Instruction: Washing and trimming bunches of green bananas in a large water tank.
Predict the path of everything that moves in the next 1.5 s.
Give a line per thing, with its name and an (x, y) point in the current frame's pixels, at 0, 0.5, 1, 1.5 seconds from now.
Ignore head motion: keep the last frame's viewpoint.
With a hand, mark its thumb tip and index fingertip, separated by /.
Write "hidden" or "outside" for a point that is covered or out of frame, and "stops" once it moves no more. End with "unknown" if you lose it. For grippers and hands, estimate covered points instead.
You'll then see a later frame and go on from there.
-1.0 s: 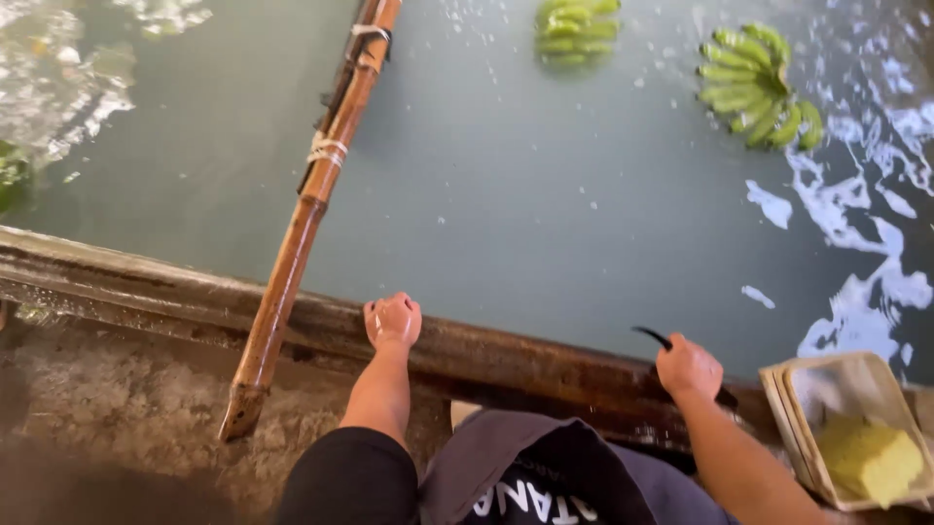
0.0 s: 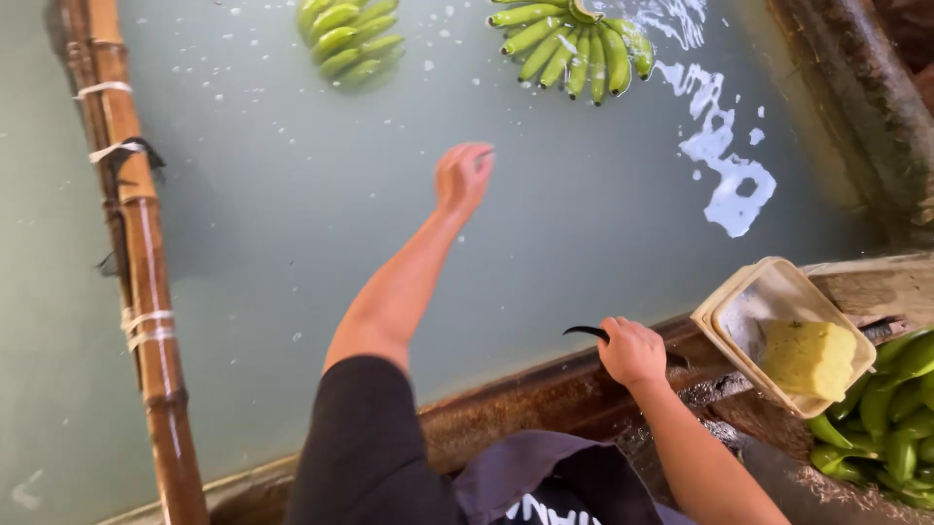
fan-shaped bunch of green bananas: (574, 47) (574, 47) (566, 64) (512, 143)
left hand: (486, 156)/(487, 150) (587, 135)/(596, 100) (536, 159)/(550, 147) (555, 176)/(508, 159)

